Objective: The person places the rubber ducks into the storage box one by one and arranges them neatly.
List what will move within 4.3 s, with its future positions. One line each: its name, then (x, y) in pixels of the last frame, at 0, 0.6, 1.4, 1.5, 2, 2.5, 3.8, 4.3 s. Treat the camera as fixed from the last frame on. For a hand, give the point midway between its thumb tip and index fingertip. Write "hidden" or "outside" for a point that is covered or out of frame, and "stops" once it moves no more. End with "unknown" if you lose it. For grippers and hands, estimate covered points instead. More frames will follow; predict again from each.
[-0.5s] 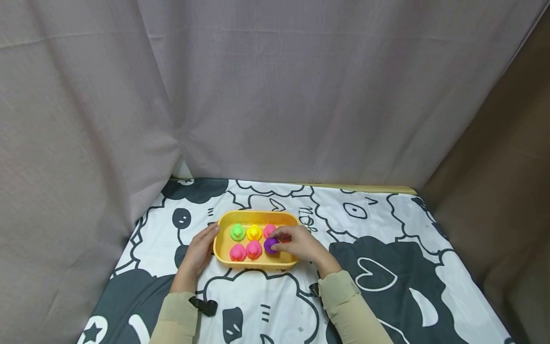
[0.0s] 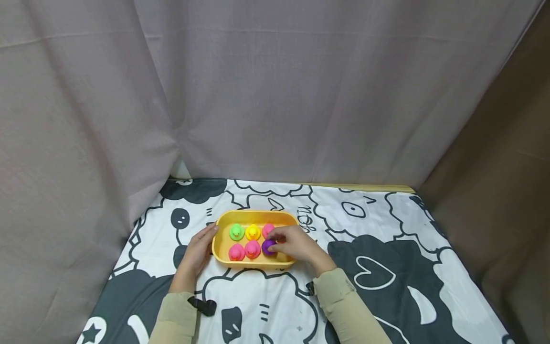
right hand: (277, 244) (274, 247) (274, 247) (275, 245) (285, 238) (316, 236) (340, 285) (341, 286)

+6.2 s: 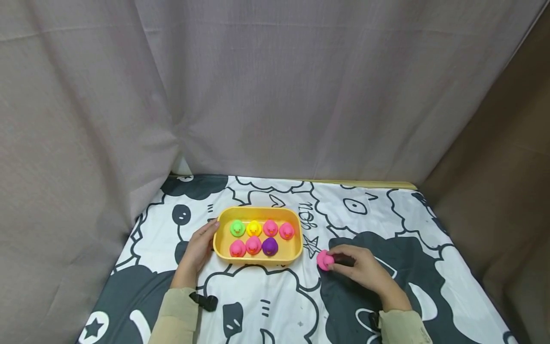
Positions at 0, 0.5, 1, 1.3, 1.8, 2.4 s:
pink rubber duck: (325, 260) (310, 250) (308, 247) (293, 240) (286, 246) (286, 249)
right hand: (335, 260) (321, 249) (317, 244) (302, 239) (293, 242) (292, 248)

